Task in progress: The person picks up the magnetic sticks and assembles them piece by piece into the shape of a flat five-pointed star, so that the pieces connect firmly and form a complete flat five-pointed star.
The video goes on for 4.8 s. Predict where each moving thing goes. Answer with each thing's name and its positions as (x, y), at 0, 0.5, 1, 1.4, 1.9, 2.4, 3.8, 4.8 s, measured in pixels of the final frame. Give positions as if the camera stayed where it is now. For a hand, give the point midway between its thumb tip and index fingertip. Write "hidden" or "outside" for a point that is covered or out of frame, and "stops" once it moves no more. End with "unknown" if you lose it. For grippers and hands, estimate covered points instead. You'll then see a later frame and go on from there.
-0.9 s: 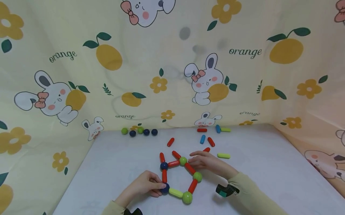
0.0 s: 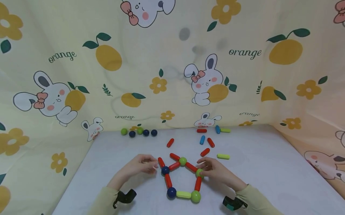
dark blue magnetic ball: (154, 133) (154, 133) (154, 133) (156, 137) (159, 144) (156, 152) (163, 153) (167, 153)
left hand: (161, 163) (153, 125) (156, 121) (161, 127) (164, 142) (160, 149) (166, 151) (170, 150)
right hand: (201, 167) (201, 167) (200, 168) (200, 168) (200, 169) (201, 169) (198, 166) (178, 153)

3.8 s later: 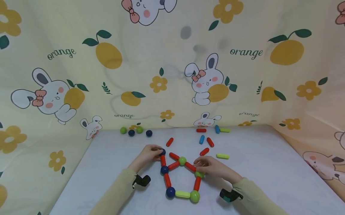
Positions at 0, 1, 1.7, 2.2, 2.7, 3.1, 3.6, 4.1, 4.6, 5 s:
magnetic stick-and-ball frame: (182, 178) (182, 178) (182, 178) (182, 178) (182, 178) (178, 176) (163, 170) stops
dark blue magnetic ball: (162, 152) (166, 152) (166, 152) (166, 153) (165, 152) (164, 151) (157, 144) (158, 143) (157, 143) (161, 143)
red magnetic stick: (170, 142) (170, 142) (170, 142) (170, 142) (170, 142) (170, 142) (170, 142) (170, 142) (174, 148) (181, 150)
left hand: (166, 150) (169, 149) (169, 149) (168, 150) (168, 161) (166, 161) (153, 155) (152, 154) (152, 154) (155, 153)
right hand: (198, 166) (177, 152) (175, 154) (177, 153) (181, 154) (181, 146) (177, 141) (173, 143) (175, 148) (182, 150)

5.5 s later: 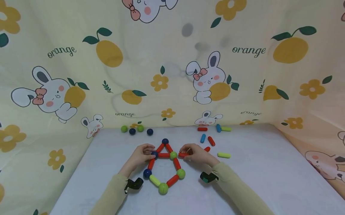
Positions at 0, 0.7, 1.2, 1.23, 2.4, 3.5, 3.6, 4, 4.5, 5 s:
magnetic stick-and-ball frame: (164, 168) (167, 168) (169, 168) (169, 168) (169, 168) (169, 168) (169, 168) (169, 168) (173, 170) (179, 168)
dark blue magnetic ball: (165, 142) (167, 142) (168, 142) (168, 142) (168, 141) (168, 141) (168, 141) (168, 141) (157, 149) (152, 160)
red magnetic stick: (184, 155) (185, 156) (187, 156) (187, 156) (187, 156) (187, 155) (187, 155) (187, 155) (181, 152) (174, 148)
lime green magnetic stick: (224, 155) (223, 155) (223, 155) (223, 155) (200, 163) (192, 166) (192, 167) (192, 166) (192, 156) (185, 148)
left hand: (158, 151) (161, 152) (162, 152) (162, 152) (162, 152) (162, 152) (163, 152) (165, 147) (160, 144) (155, 152)
right hand: (185, 155) (199, 152) (221, 153) (222, 153) (202, 162) (197, 162) (197, 167) (191, 176) (196, 166) (199, 154)

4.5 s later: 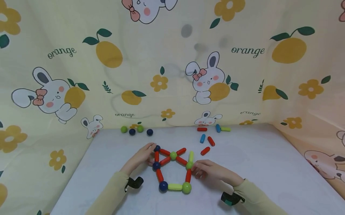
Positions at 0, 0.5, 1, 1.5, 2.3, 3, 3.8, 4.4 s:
magnetic stick-and-ball frame: (173, 170) (179, 168) (180, 169) (184, 170) (186, 171) stops
dark blue magnetic ball: (157, 149) (152, 160) (151, 168) (157, 181) (160, 186) stops
dark blue magnetic ball: (150, 133) (150, 133) (150, 133) (150, 133) (150, 133) (152, 136) (165, 151) (166, 151)
red magnetic stick: (181, 152) (174, 148) (171, 151) (169, 156) (169, 159) stops
lime green magnetic stick: (191, 156) (184, 148) (182, 149) (177, 149) stops
left hand: (160, 144) (155, 152) (153, 159) (159, 166) (146, 127) (158, 135) (171, 147) (171, 148)
right hand: (196, 166) (198, 154) (208, 162) (206, 157) stops

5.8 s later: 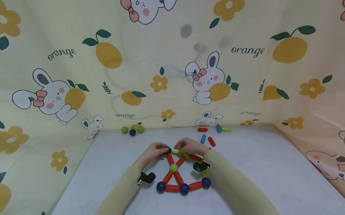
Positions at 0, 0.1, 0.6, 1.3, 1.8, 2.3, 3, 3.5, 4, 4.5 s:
magnetic stick-and-ball frame: (187, 172) (187, 172) (187, 172) (185, 172) (179, 169) (173, 168) stops
dark blue magnetic ball: (161, 187) (161, 187) (161, 187) (161, 187) (151, 168) (147, 159) stops
dark blue magnetic ball: (168, 151) (168, 151) (168, 151) (168, 151) (174, 145) stops
red magnetic stick: (170, 159) (170, 159) (171, 159) (171, 159) (172, 153) (171, 150) stops
red magnetic stick: hidden hidden hidden hidden hidden (208, 151) (206, 154) (193, 156) stops
left hand: (172, 148) (172, 148) (170, 148) (168, 179) (157, 165) (151, 157) stops
right hand: (179, 150) (179, 151) (180, 149) (188, 151) (197, 147) (209, 147) (206, 155) (194, 156) (194, 156) (203, 144)

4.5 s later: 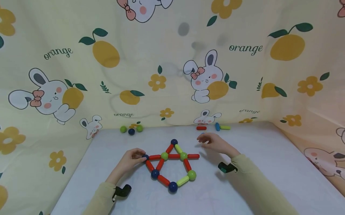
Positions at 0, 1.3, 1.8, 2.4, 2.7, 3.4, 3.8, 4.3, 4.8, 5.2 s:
magnetic stick-and-ball frame: (172, 167) (172, 167) (172, 166) (172, 167) (172, 166) (172, 166) (172, 166) (173, 166) (179, 165) (182, 164)
dark blue magnetic ball: (146, 158) (146, 158) (146, 158) (146, 158) (146, 158) (145, 158) (145, 159) (145, 158) (151, 175) (165, 188)
dark blue magnetic ball: (174, 142) (174, 142) (174, 142) (174, 142) (174, 142) (174, 142) (174, 142) (174, 142) (165, 144) (158, 152)
red magnetic stick: (170, 149) (170, 149) (169, 149) (170, 149) (170, 148) (170, 148) (169, 148) (170, 148) (166, 151) (163, 159)
lime green magnetic stick: (179, 149) (179, 149) (179, 148) (178, 149) (179, 148) (179, 148) (178, 148) (179, 148) (173, 147) (167, 150)
red magnetic stick: (194, 156) (194, 156) (194, 156) (193, 156) (193, 156) (193, 156) (193, 156) (193, 156) (189, 145) (178, 141)
red magnetic stick: hidden (212, 144) (206, 155) (198, 167) (198, 167) (198, 168) (198, 168) (198, 167) (199, 151) (189, 142)
left hand: (149, 155) (149, 155) (149, 155) (149, 155) (149, 155) (149, 155) (148, 151) (149, 150) (155, 162) (166, 175)
right hand: (202, 143) (214, 144) (206, 155) (199, 169) (199, 168) (202, 164) (203, 172) (199, 176) (205, 163) (202, 150)

